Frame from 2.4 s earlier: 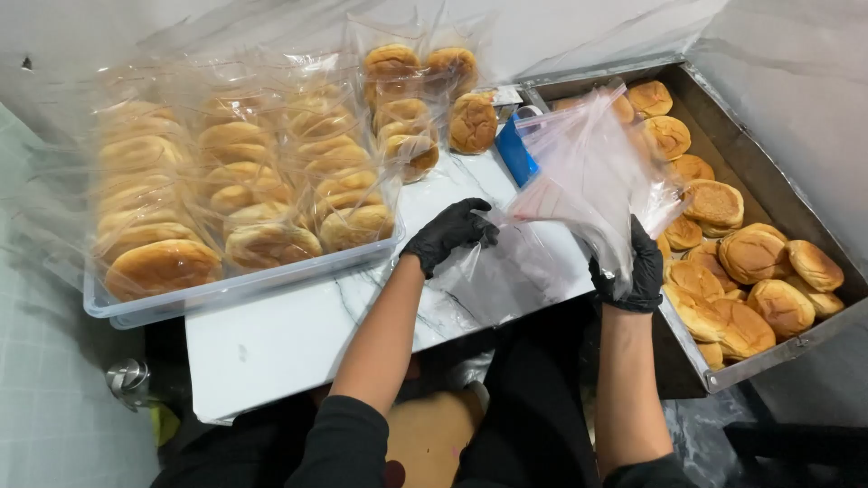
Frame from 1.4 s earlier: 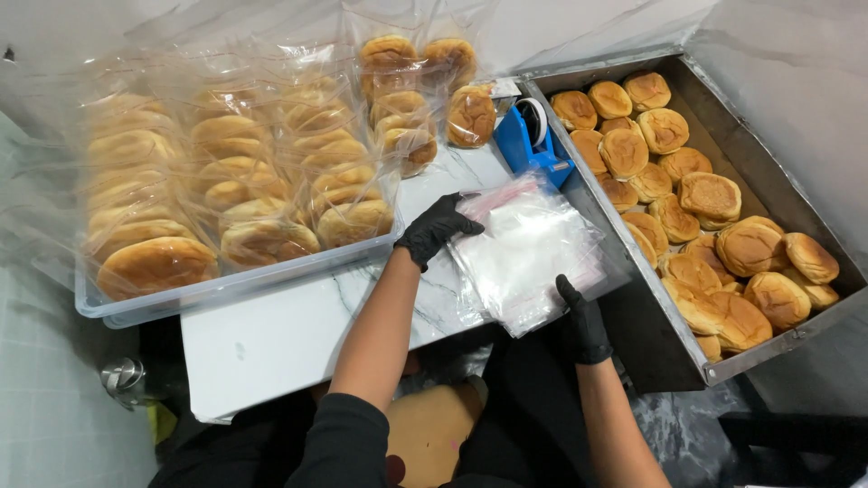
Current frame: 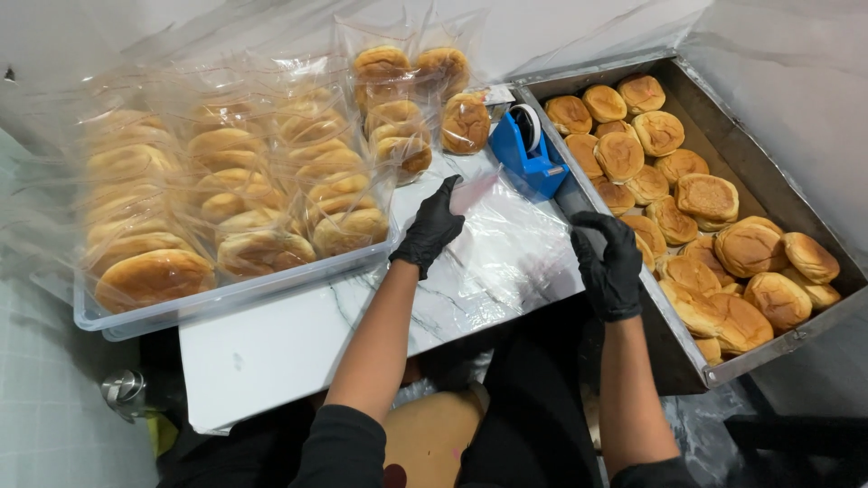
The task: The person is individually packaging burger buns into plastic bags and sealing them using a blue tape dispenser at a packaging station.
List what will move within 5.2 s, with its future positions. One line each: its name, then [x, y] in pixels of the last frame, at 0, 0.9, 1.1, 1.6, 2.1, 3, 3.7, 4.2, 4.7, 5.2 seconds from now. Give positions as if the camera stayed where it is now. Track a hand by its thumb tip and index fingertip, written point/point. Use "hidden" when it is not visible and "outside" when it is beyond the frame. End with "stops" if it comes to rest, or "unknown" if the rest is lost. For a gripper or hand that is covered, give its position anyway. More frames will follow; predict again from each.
clear plastic bag: hidden hidden hidden [511, 228] [511, 228] [511, 235] [512, 241] [509, 252] stops
left hand: [464, 220]/[461, 176] [469, 194]/[473, 168] [477, 196]/[482, 179] [486, 232]/[480, 200] [517, 207]/[495, 155] [492, 189]/[486, 183] [467, 189]/[476, 191] [478, 203]/[476, 198] stops
right hand: [570, 232]/[576, 218] [581, 148]/[577, 142] [577, 161]/[574, 148] [554, 180]/[546, 169] [528, 192]/[523, 196] [537, 184]/[534, 175] [544, 187]/[544, 190] [657, 127]/[657, 121] [676, 186]/[714, 169] [662, 182]/[704, 163]

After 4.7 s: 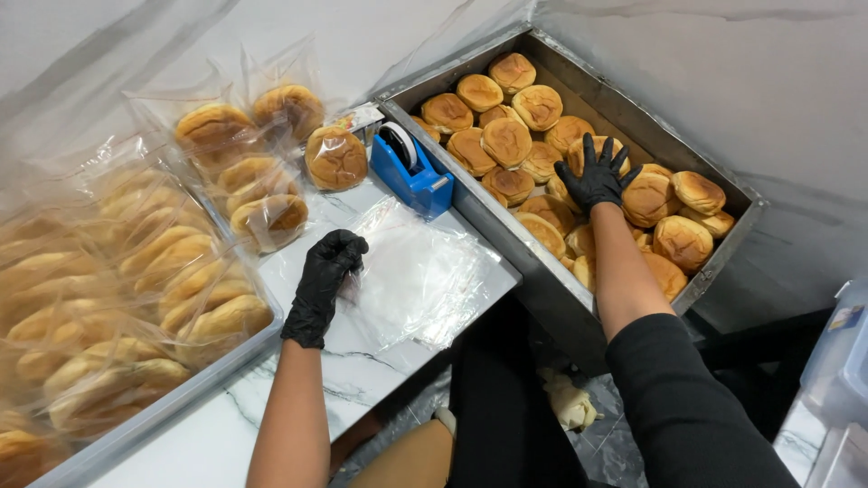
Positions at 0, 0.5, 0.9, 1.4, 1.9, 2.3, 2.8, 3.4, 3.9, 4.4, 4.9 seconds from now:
clear plastic bag: [412, 285] [411, 286] [410, 286] [410, 284] [410, 283] [412, 282] [405, 273] [407, 280] [403, 276] [396, 272] [394, 278]
golden burger bun: [540, 235] [540, 235] [540, 235] [540, 219] [533, 185] [529, 187] [424, 124] [369, 198] [376, 210] [383, 254] [382, 260]
left hand: [363, 245]/[359, 243] [362, 246]/[358, 242] [362, 246]/[356, 241] [362, 245]/[358, 242] [360, 245]/[357, 243] [354, 241]/[355, 237] [354, 236]/[360, 236] [363, 242]/[370, 242] [356, 235]/[353, 233] [358, 233]/[352, 233] [352, 230]/[346, 229]
right hand: [556, 162]/[587, 134] [540, 163]/[574, 132] [533, 173]/[561, 131] [524, 234]/[512, 202] [535, 162]/[543, 150] [525, 204]/[535, 170] [436, 120]/[444, 102] [389, 191]/[372, 164] [390, 241]/[374, 192] [387, 245]/[379, 240] [398, 270]/[377, 246]

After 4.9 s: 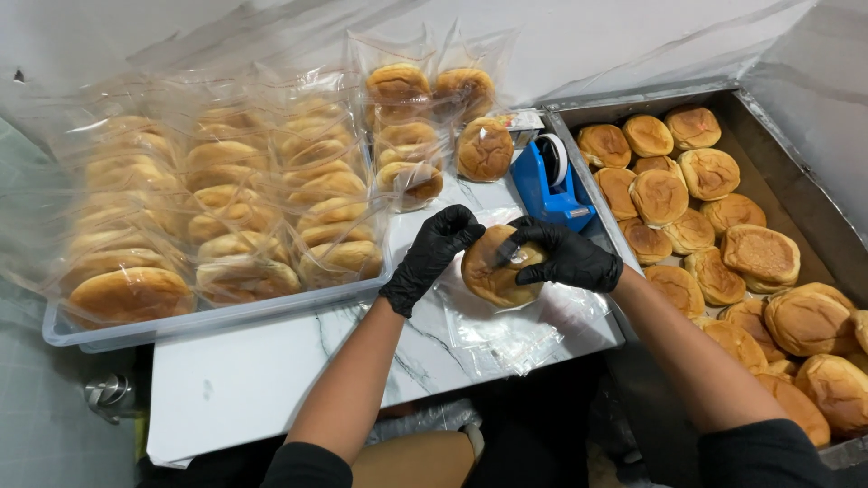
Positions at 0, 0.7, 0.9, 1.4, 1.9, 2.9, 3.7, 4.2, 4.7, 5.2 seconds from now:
clear plastic bag: [503, 287] [490, 296] [487, 296] [489, 210] [492, 211] [497, 189] [497, 189] [495, 191] [503, 180] [506, 191]
golden burger bun: [503, 267] [507, 276] [505, 282] [518, 215] [499, 219] [499, 203] [497, 200] [495, 199] [504, 183] [509, 186]
left hand: [482, 225]/[477, 222] [461, 205]/[481, 222] [466, 219]/[482, 225] [417, 186]/[463, 185] [479, 242]/[473, 201] [509, 234]/[477, 182] [487, 222]/[476, 196] [484, 219]/[471, 208] [507, 235]/[502, 232] [522, 251]/[519, 247]
right hand: [512, 282]/[501, 251] [519, 262]/[513, 260] [514, 265]/[509, 268] [542, 203]/[536, 200] [525, 212]/[524, 203] [510, 219]/[522, 181] [510, 227]/[524, 186] [506, 223]/[507, 203] [518, 209]/[522, 215] [536, 198]/[537, 204]

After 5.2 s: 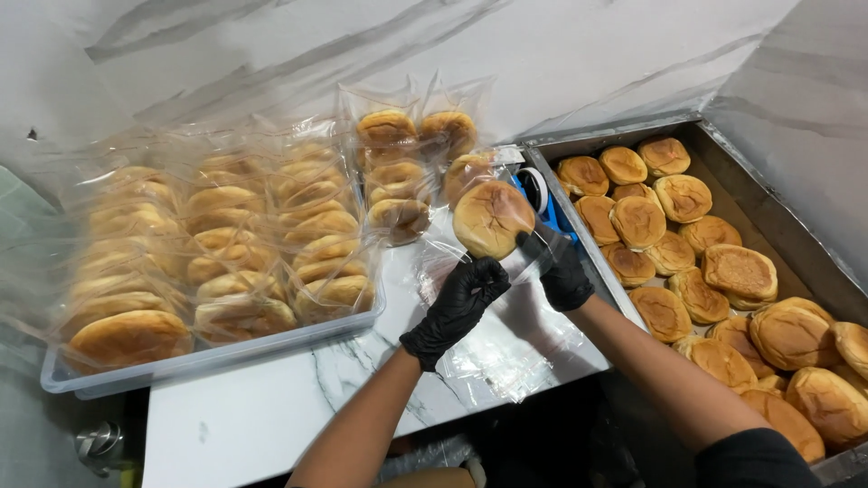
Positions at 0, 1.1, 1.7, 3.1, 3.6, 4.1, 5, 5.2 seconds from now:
clear plastic bag: [491, 224] [483, 236] [481, 228] [480, 237] [461, 226] [451, 217] [512, 239] [506, 245]
golden burger bun: [494, 218] [471, 235] [473, 231] [464, 259] [451, 247] [446, 237] [512, 258] [510, 264]
left hand: [509, 280]/[506, 276] [473, 236]/[453, 217] [482, 251]/[444, 216] [472, 239]/[469, 238] [445, 234]/[453, 234] [435, 233]/[442, 223] [469, 250]/[473, 227] [479, 267]/[474, 229]
right hand: [519, 229]/[521, 234] [510, 238]/[514, 235] [501, 250]/[506, 241] [526, 245]/[524, 229] [512, 264]/[513, 247] [534, 232]/[525, 212] [538, 214]/[530, 208] [532, 220]/[522, 217]

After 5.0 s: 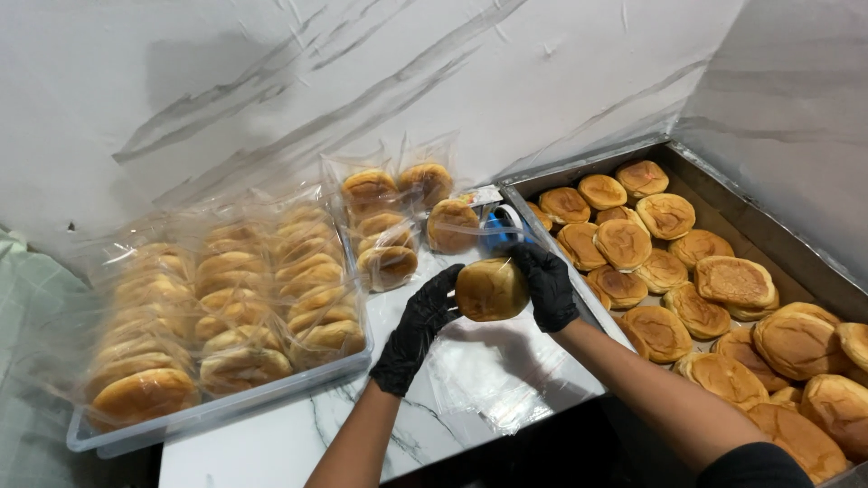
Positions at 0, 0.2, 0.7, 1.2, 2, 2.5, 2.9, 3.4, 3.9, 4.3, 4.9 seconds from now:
clear plastic bag: [488, 271] [484, 278] [466, 289] [493, 243] [392, 268] stops
golden burger bun: [491, 289] [489, 295] [468, 300] [498, 253] [392, 272] stops
clear plastic bag: hidden hidden hidden hidden hidden hidden hidden [464, 348] [467, 331] [461, 303] [465, 337]
left hand: [449, 286]/[453, 264] [461, 301]/[454, 266] [430, 275]/[447, 270] [463, 315]/[446, 288] [416, 372]/[421, 349] [416, 369]/[421, 345] [416, 368]/[423, 349] [441, 366]/[441, 344] [460, 326]/[418, 273] [445, 311]/[428, 284] [437, 307]/[433, 303]
right hand: [507, 245]/[501, 240] [503, 251]/[494, 249] [491, 267]/[485, 261] [541, 226]/[528, 226] [409, 240]/[405, 240] [418, 269]/[418, 270] [431, 298]/[424, 287] [477, 337]/[468, 310] [475, 308]/[480, 301] [488, 292]/[498, 255] [479, 298]/[475, 288]

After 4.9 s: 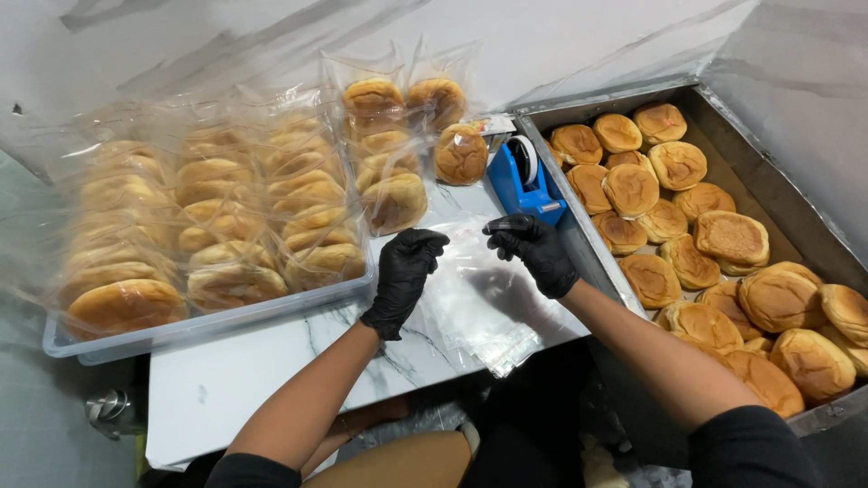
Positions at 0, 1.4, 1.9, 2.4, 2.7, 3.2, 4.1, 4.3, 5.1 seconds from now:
clear plastic bag: [472, 271] [465, 270] [476, 281] [482, 289] [484, 295] stops
left hand: [446, 238]/[442, 234] [438, 237]/[400, 198] [462, 246]/[456, 235] [451, 254]/[453, 253] [447, 255]/[450, 247] [440, 255]/[440, 250] [453, 260]/[456, 272] [442, 254]/[444, 267] [448, 260]/[449, 262]
right hand: [491, 232]/[488, 221] [493, 236]/[490, 200] [488, 243]/[484, 233] [501, 231]/[503, 241] [498, 236]/[497, 244] [497, 231]/[495, 235] [499, 232]/[493, 235] [505, 227]/[500, 232] [623, 172]/[681, 153]

